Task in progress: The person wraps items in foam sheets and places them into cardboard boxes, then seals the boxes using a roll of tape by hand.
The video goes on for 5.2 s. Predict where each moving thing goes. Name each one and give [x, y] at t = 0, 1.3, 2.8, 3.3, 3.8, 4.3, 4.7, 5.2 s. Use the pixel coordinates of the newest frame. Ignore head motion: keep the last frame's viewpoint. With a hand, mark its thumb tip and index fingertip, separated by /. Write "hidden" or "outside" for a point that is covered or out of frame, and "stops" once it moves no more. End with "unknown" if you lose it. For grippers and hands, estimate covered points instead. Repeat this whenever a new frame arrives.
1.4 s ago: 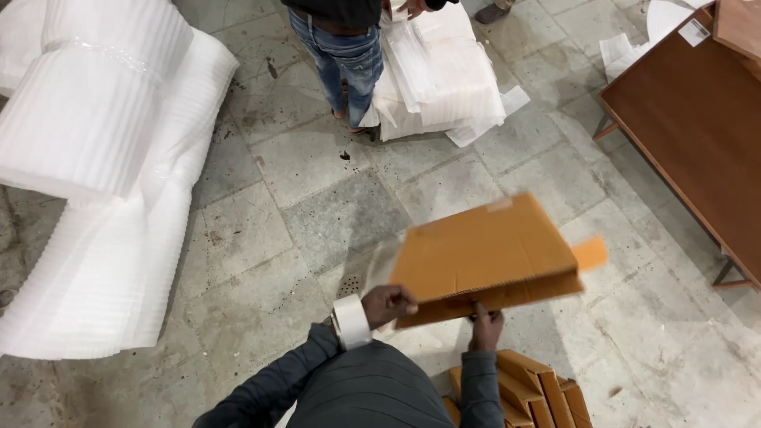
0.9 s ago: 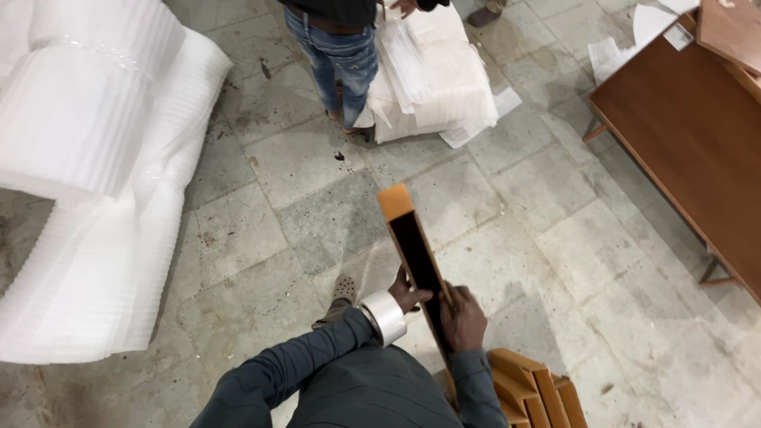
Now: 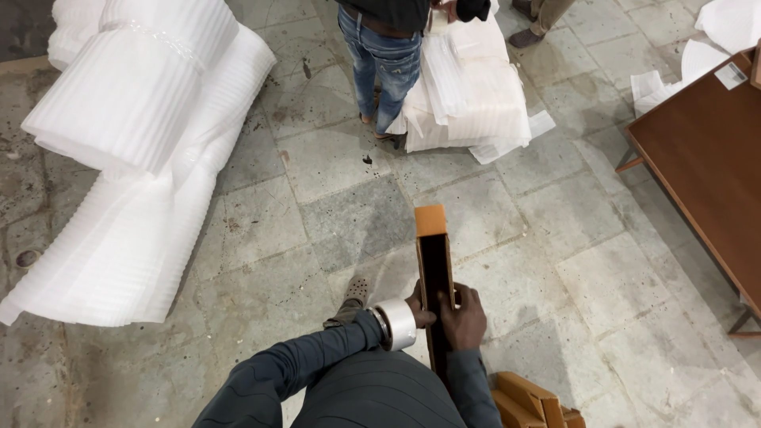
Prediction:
flat brown cardboard box: [436, 297] [445, 300] [443, 314] [443, 316] [439, 319] stops
roll of clear tape: [396, 325] [385, 315] [382, 322] stops
left hand: [421, 329]/[432, 320] [427, 300]/[429, 270] [427, 309]/[426, 274] [424, 313]/[429, 283] [424, 313]/[422, 278] [422, 315]/[421, 283] [423, 314]/[421, 280] [420, 315]/[421, 287]
right hand: [442, 293]/[454, 286] [454, 352]/[466, 327] [448, 314]/[458, 297] [465, 321]/[464, 320] [460, 321]/[461, 315] [456, 323]/[458, 316] stops

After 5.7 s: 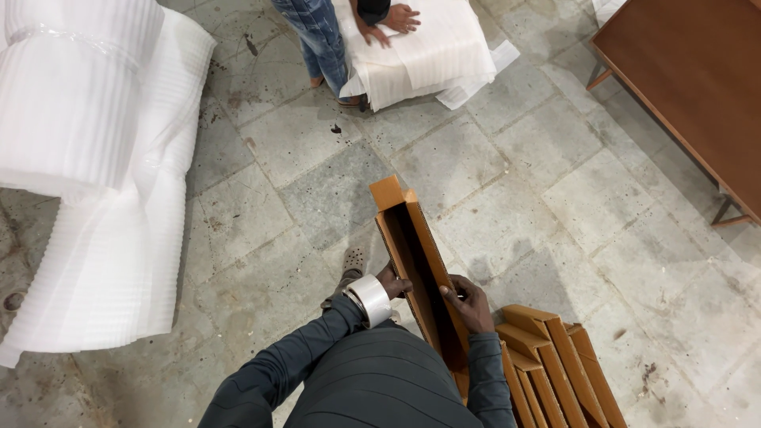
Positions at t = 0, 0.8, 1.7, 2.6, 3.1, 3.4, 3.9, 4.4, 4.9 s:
flat brown cardboard box: [424, 285] [422, 287] [420, 288] [419, 290] [418, 291] [418, 291] [416, 291] [409, 288] [389, 270]
roll of clear tape: [370, 301] [368, 300] [367, 301] [367, 301] [367, 302] [366, 302] [365, 303] [359, 302] [341, 285]
left hand: [410, 282]/[407, 251] [409, 283]/[408, 260] [409, 284]/[406, 257] [408, 284]/[404, 257] [408, 285]/[405, 259] [408, 284]/[405, 258] [406, 285]/[406, 265] [400, 283]/[401, 276] [369, 263]/[366, 270]
right hand: [440, 287]/[445, 278] [437, 288]/[441, 278] [434, 290]/[440, 279] [434, 291]/[440, 280] [432, 292]/[438, 281] [432, 292]/[439, 281] [431, 291]/[437, 281] [421, 292]/[427, 276] [417, 244]/[420, 232]

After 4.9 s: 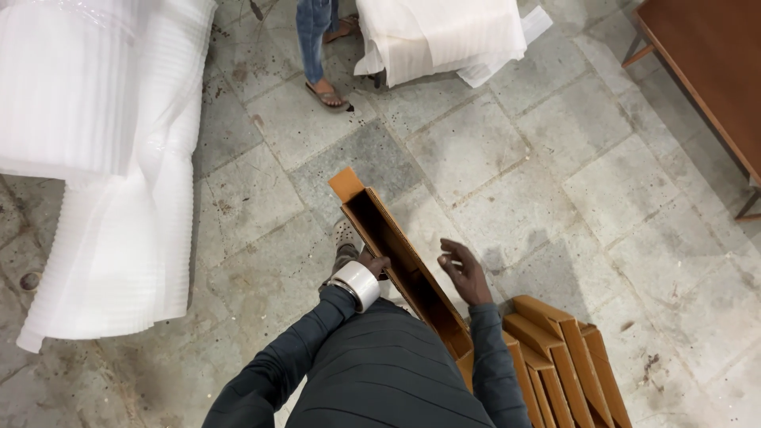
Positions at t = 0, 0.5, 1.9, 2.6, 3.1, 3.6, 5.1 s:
flat brown cardboard box: [407, 271] [367, 217] [380, 195] [392, 208] [397, 218] stops
white foam-wrapped item: [430, 3] [430, 3] [444, 228] [410, 206] [397, 193] [397, 190] [397, 206]
roll of clear tape: [357, 285] [325, 242] [368, 215] [376, 238] [368, 244] [369, 240] [368, 237]
left hand: [386, 264]/[383, 270] [345, 228]/[350, 218] [379, 212]/[379, 208] [390, 229]/[389, 218] [393, 229]/[381, 212] [390, 231]/[384, 228] [383, 235]/[391, 231]
right hand: [441, 257]/[443, 241] [360, 74]/[409, 50] [438, 261]/[442, 251] [410, 223]/[426, 212] [393, 217]/[410, 204] [394, 210]/[402, 196] [423, 271]/[438, 272]

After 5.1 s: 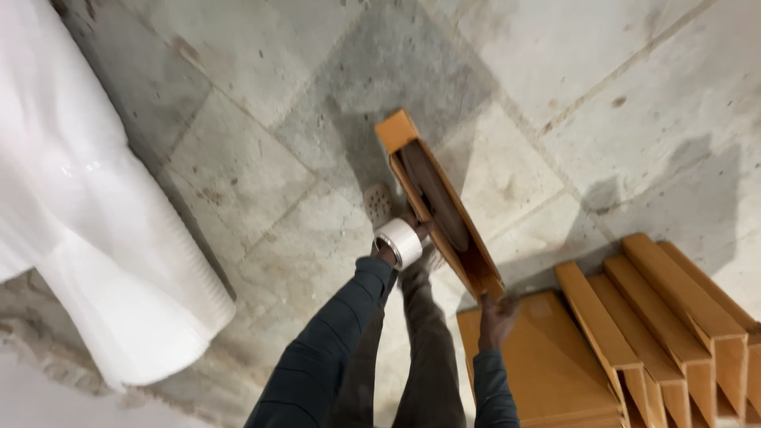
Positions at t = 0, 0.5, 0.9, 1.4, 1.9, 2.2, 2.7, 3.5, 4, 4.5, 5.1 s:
flat brown cardboard box: [441, 208] [447, 202] [443, 193] [446, 189] [454, 180] [456, 178] [454, 188] [451, 180] [420, 175] [426, 175] [424, 166]
roll of clear tape: [398, 244] [402, 233] [356, 233] [354, 218] [341, 196] [347, 182] [353, 195] [355, 179] [324, 176] [373, 185] [369, 197]
left hand: [419, 238]/[430, 224] [427, 221]/[427, 206] [375, 189]/[323, 174] [360, 176]/[343, 160] [381, 175]/[372, 152] [390, 164]/[381, 150] [392, 168]/[378, 157] [391, 154]/[381, 132] [363, 151]/[347, 122] [405, 201]/[432, 155] [408, 194]/[424, 167]
right hand: [485, 290]/[508, 286] [552, 235]/[563, 221] [541, 205]/[561, 195] [543, 199]/[566, 201] [534, 191]/[552, 185] [537, 209]/[539, 189] [543, 212]/[542, 205] [530, 193]/[545, 176] [505, 191]/[514, 181] [508, 190]/[517, 175] [543, 168]/[532, 155]

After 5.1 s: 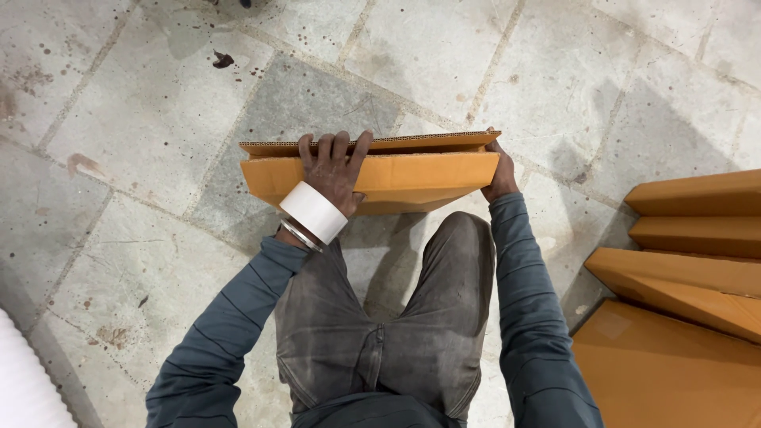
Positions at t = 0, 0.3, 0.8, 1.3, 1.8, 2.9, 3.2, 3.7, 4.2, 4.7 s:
flat brown cardboard box: [371, 172] [370, 177] [362, 169] [365, 169] [365, 176] [357, 184] [355, 189] [355, 185] [349, 186] [345, 189]
roll of clear tape: [314, 213] [316, 216] [318, 213] [315, 212] [321, 214] [322, 201] [287, 178] [288, 184] [295, 190] [322, 189]
left hand: [364, 197]/[366, 133] [365, 198]/[368, 130] [362, 191]/[366, 126] [365, 188]/[370, 135] [371, 199]/[357, 160] [365, 164]/[362, 134] [350, 175]/[334, 110] [355, 174]/[336, 117] [355, 175]/[334, 115] [389, 178]/[361, 114]
right hand: [495, 133]/[476, 135] [489, 128]/[471, 146] [462, 148]/[478, 124] [462, 150]/[473, 133] [462, 152]/[469, 140] [424, 177]/[432, 110] [423, 177]/[433, 116] [416, 176]/[424, 115] [412, 174]/[416, 113] [412, 175]/[417, 112]

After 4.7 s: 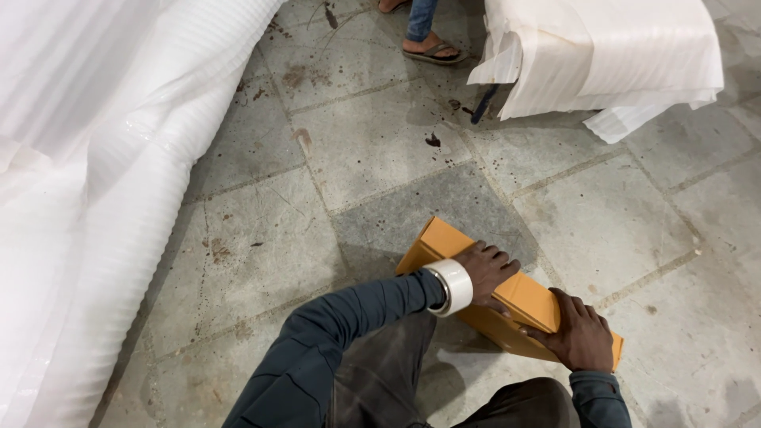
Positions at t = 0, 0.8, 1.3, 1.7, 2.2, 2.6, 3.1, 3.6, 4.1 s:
roll of clear tape: [448, 288] [391, 251] [449, 293] [444, 298] [469, 275] [539, 294] [571, 292] [607, 315] [592, 314]
left hand: [506, 318]/[514, 262] [445, 280]/[455, 228] [494, 317]/[518, 268] [498, 322]/[522, 277] [561, 285]/[534, 276] [592, 276]/[597, 273] [592, 300]/[611, 307] [578, 304]/[597, 308] [589, 297]/[588, 287]
right hand: [521, 331]/[555, 290] [514, 331]/[546, 293] [514, 329]/[547, 290] [538, 310]/[560, 273] [568, 296]/[580, 287] [530, 316]/[567, 297] [548, 308]/[589, 308] [573, 311]/[606, 326] [562, 314]/[603, 323]

